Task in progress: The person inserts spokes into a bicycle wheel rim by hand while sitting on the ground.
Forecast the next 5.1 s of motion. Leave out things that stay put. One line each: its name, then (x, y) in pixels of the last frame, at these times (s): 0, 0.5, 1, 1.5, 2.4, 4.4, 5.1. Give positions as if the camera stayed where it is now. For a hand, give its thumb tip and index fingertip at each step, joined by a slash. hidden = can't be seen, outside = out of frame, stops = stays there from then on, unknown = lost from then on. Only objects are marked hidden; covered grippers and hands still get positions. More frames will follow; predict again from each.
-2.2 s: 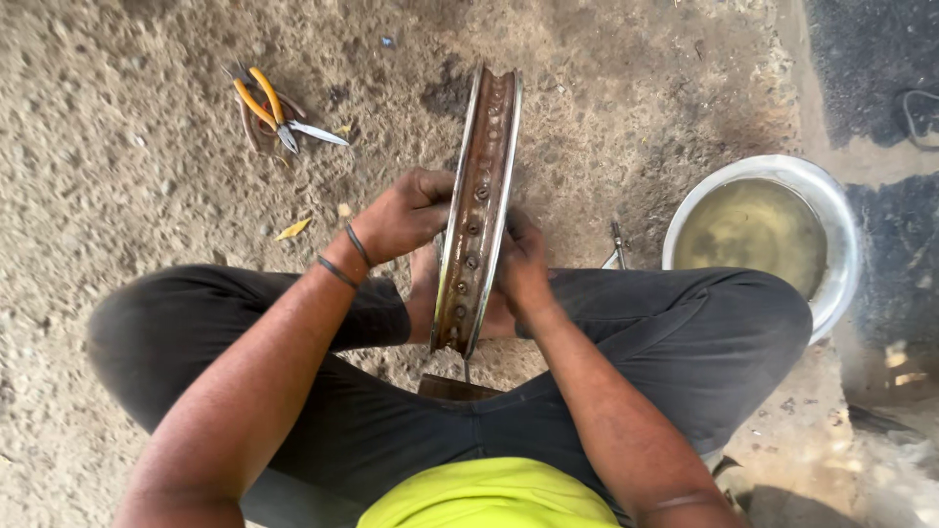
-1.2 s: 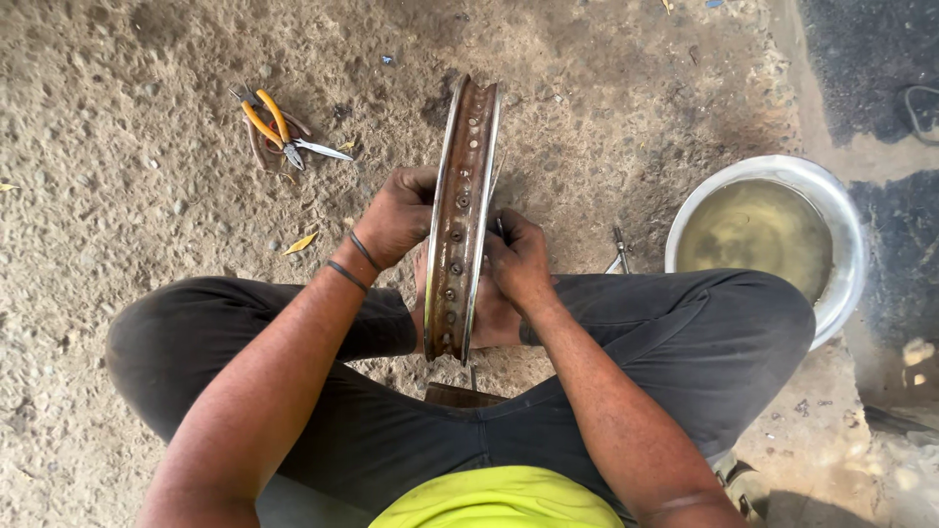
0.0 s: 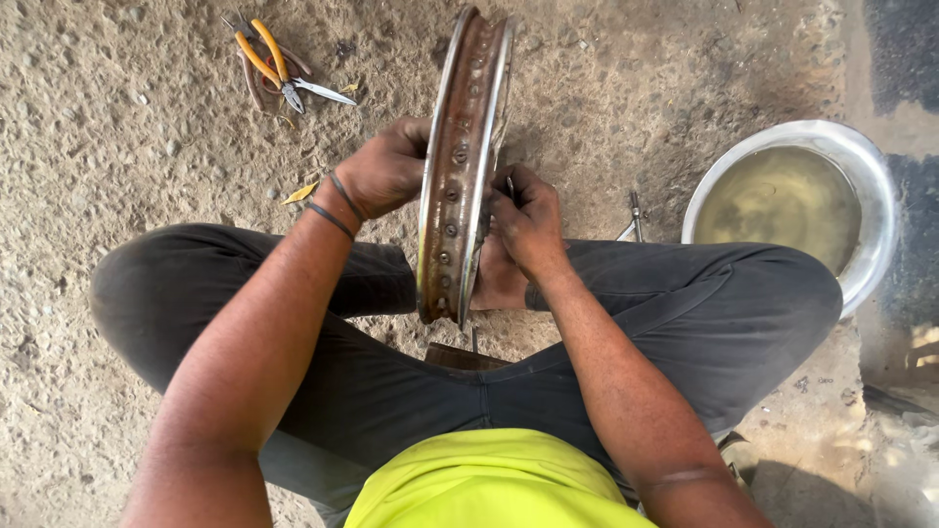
rusty spoked wheel rim: (461, 167) (449, 164) (458, 164) (471, 172) (480, 177) (481, 182) (459, 186)
small metal spoke wrench: (511, 185) (516, 184) (511, 186) (578, 176) (511, 161) (661, 157) (540, 144)
left hand: (460, 178)/(470, 163) (451, 164)/(462, 136) (459, 164)/(469, 149) (474, 183)/(481, 167) (487, 181)/(498, 158) (451, 127)/(450, 147) (448, 117)/(445, 134)
right hand: (489, 192)/(488, 194) (493, 188)/(486, 186) (489, 189)/(489, 191) (544, 161)/(548, 155) (478, 173)/(489, 159) (660, 147)/(668, 141) (548, 153)/(548, 142)

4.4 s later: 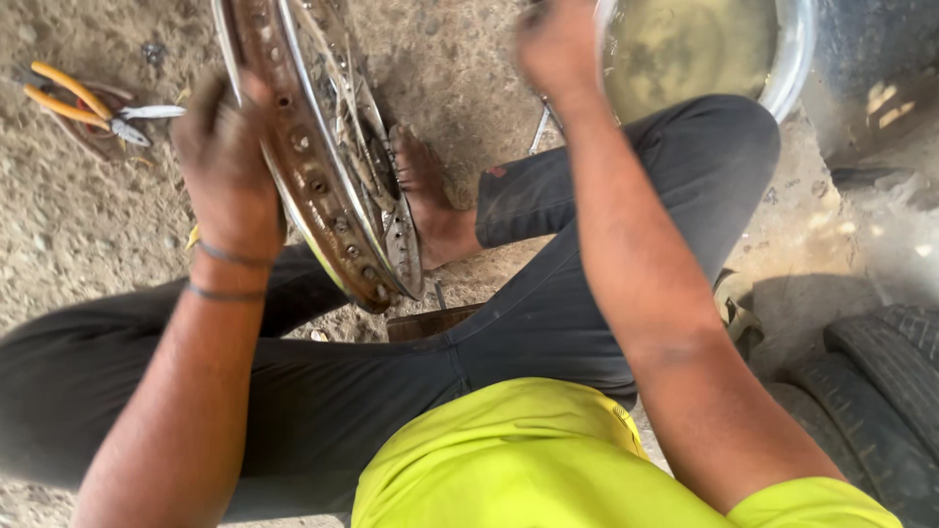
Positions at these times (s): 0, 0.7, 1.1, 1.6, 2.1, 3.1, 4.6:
rusty spoked wheel rim: (323, 139) (306, 154) (300, 164) (307, 170) (301, 172) (300, 164) (333, 141)
small metal spoke wrench: (533, 18) (385, 64) (323, 116) (328, 125) (325, 148) (323, 105) outside
left hand: (246, 91)/(267, 114) (244, 80)/(258, 101) (221, 103)/(257, 144) (245, 91)/(271, 123) (245, 80)/(261, 98) (241, 86)/(285, 117) (316, 94)/(329, 129)
right hand: (527, 7)/outside (398, 70)/(393, 57) (350, 119)/(330, 105) (343, 119)/(323, 119) (333, 142)/(333, 141) (331, 90)/(339, 79) outside

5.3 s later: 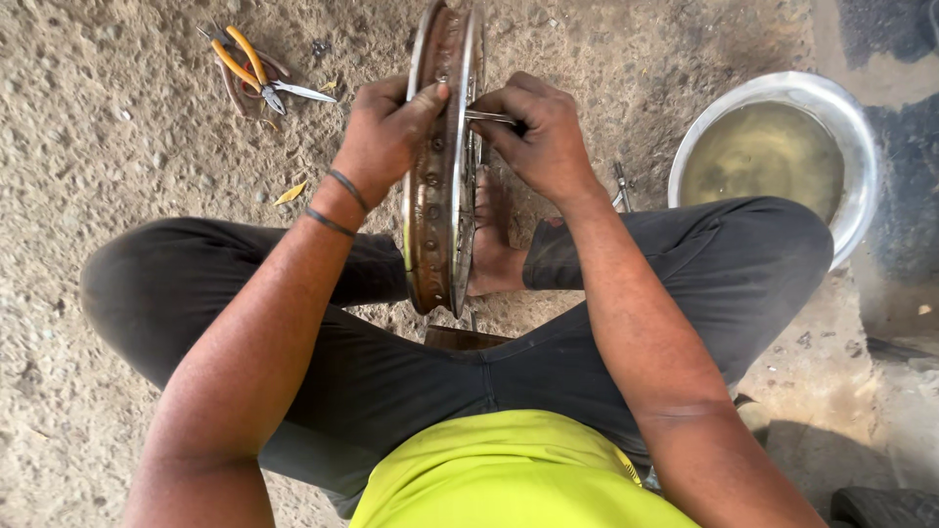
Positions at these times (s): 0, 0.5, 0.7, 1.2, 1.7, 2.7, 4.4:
rusty spoked wheel rim: (443, 154) (418, 155) (418, 155) (413, 170) (412, 161) (419, 159) (430, 156)
small metal spoke wrench: (491, 117) (451, 116) (443, 118) (437, 147) (429, 149) hidden hidden
left hand: (438, 90)/(444, 110) (396, 88)/(401, 111) (394, 83)/(399, 115) (399, 93)/(408, 104) (387, 82)/(402, 102) (384, 71)/(401, 124) (421, 73)/(417, 117)
right hand: (480, 124)/(480, 112) (442, 125)/(442, 114) (458, 127)/(452, 129) (438, 156)/(430, 146) (430, 151)/(416, 130) (482, 24)/(477, 30) outside

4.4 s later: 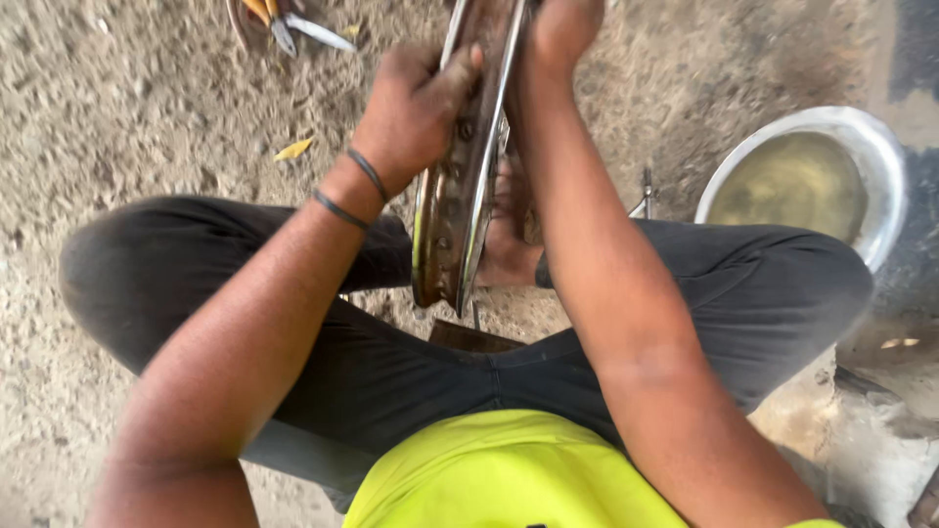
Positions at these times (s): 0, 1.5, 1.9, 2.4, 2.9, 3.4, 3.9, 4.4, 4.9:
rusty spoked wheel rim: (467, 144) (479, 146) (479, 140) (467, 151) (484, 148) (482, 142) (477, 141) (488, 146) (492, 141)
left hand: (484, 58)/(467, 104) (501, 60)/(491, 100) (486, 47)/(487, 91) (480, 54)/(487, 79) (498, 60)/(492, 100) (497, 45)/(489, 86) (494, 50)/(497, 77) (508, 48)/(494, 85) (507, 36)/(500, 74)
right hand: outside outside (538, 37)/(562, 17) (491, 145)/(494, 136) outside (546, 58)/(560, 61) (499, 160)/(513, 153) (543, 84)/(545, 93) outside

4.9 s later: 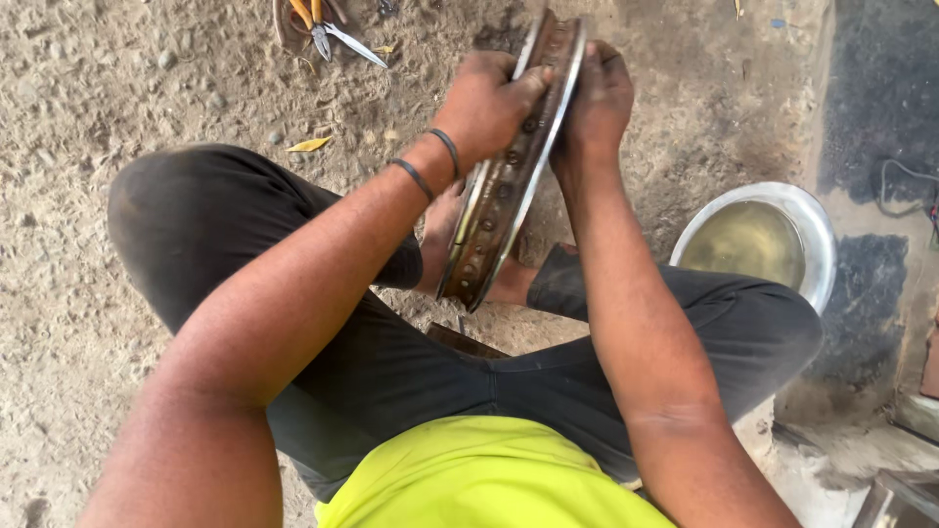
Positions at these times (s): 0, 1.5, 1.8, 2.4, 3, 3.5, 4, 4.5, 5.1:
rusty spoked wheel rim: (512, 161) (515, 163) (515, 166) (505, 159) (488, 159) (484, 157) (473, 160) (476, 162) (485, 166)
small metal spoke wrench: hidden hidden hidden hidden hidden (484, 134) (536, 129) (532, 55) hidden
left hand: (545, 73)/(530, 104) (551, 74)/(534, 101) (546, 77)/(536, 102) (539, 82)/(531, 108) (505, 87)/(514, 95) (482, 76)/(472, 99) (467, 73)/(466, 89) (469, 62)/(467, 74) (504, 80)/(499, 101)
right hand: (592, 53)/(584, 51) (590, 62)/(584, 50) (549, 163)/(555, 158) (540, 153)/(551, 157) (514, 159)/(514, 159) (493, 137)/(497, 144) (504, 115)/(524, 105) (515, 66)/(527, 64) (540, 76)/(550, 60)

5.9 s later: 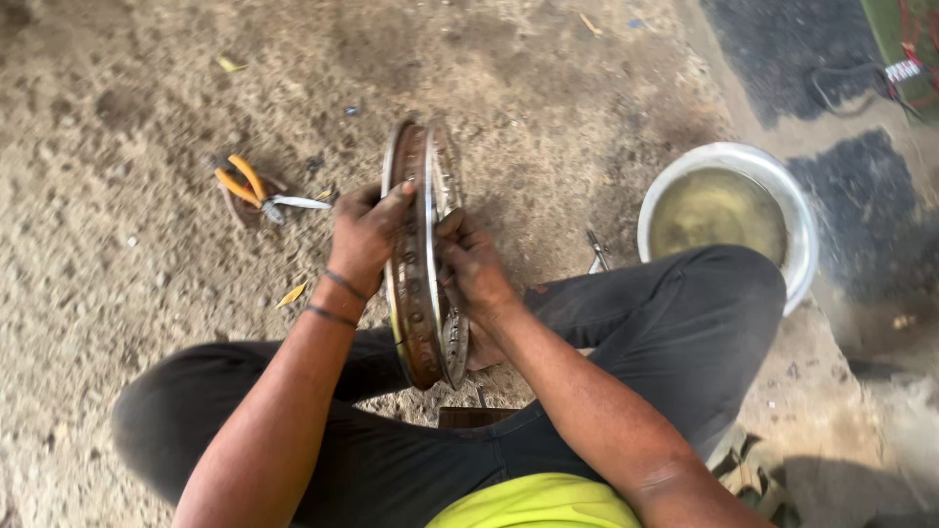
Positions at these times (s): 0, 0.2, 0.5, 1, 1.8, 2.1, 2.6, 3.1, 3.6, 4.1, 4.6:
left hand: (407, 190)/(413, 201) (420, 182)/(417, 190) (422, 177)/(422, 198) (422, 179)/(424, 196) (418, 178)/(423, 193) (416, 178)/(420, 201) (417, 180)/(417, 205) (416, 179)/(419, 204) (418, 180)/(422, 187) (416, 182)/(422, 195) (423, 180)/(422, 192)
right hand: (437, 232)/(439, 226) (450, 212)/(446, 203) (450, 211)/(444, 205) (456, 137)/(453, 147) (447, 155)/(439, 152) (447, 230)/(454, 223) (446, 207)/(450, 205) (447, 181)/(450, 183) (450, 171)/(450, 172) (447, 169)/(440, 171) (455, 168)/(448, 164)

